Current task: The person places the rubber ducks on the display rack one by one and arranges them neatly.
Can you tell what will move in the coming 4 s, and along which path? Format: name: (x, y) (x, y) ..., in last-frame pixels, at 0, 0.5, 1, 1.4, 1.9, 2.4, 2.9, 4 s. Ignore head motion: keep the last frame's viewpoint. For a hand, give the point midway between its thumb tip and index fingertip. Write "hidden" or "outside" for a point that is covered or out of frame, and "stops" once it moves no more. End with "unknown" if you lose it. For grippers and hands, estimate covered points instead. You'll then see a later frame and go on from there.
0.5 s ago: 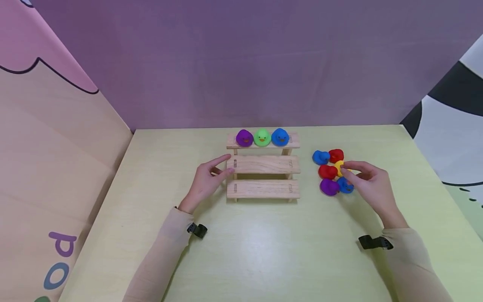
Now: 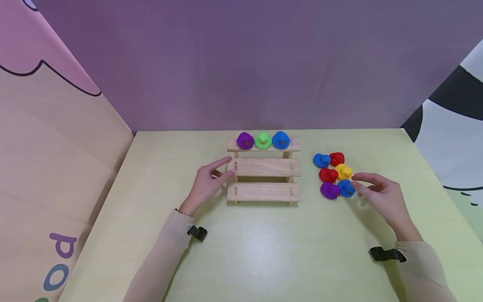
blue rubber duck: (346, 189) (346, 189) (346, 189) (346, 189) (349, 187) (347, 183) (341, 180) (321, 172)
right hand: (358, 179) (356, 182) (355, 184) (355, 183) (357, 182) (357, 177) (351, 174) (331, 166)

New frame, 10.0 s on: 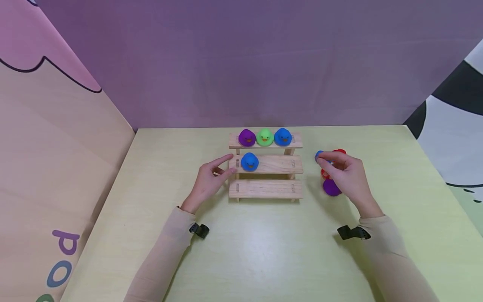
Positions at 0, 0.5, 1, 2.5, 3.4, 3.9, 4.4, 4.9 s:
yellow rubber duck: hidden (344, 170) (344, 170) (347, 168) (346, 165) (341, 165) (333, 166) (324, 170)
right hand: (324, 158) (348, 157) (355, 160) (356, 164) (355, 161) (351, 160) (343, 161) (332, 166)

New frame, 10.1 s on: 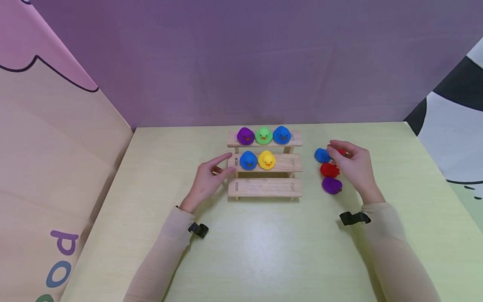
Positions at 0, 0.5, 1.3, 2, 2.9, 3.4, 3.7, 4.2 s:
red rubber duck: (340, 153) (340, 153) (338, 153) (339, 152) (337, 151) (328, 153) (320, 156) (303, 158)
right hand: (336, 146) (347, 147) (345, 149) (349, 148) (349, 147) (340, 149) (332, 152) (315, 154)

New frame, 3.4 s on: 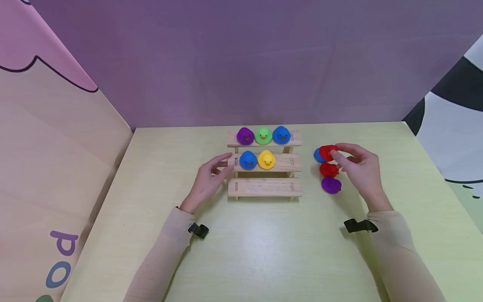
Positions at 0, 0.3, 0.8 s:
red rubber duck: (328, 153) (319, 156) (303, 158)
right hand: (339, 149) (331, 152) (315, 154)

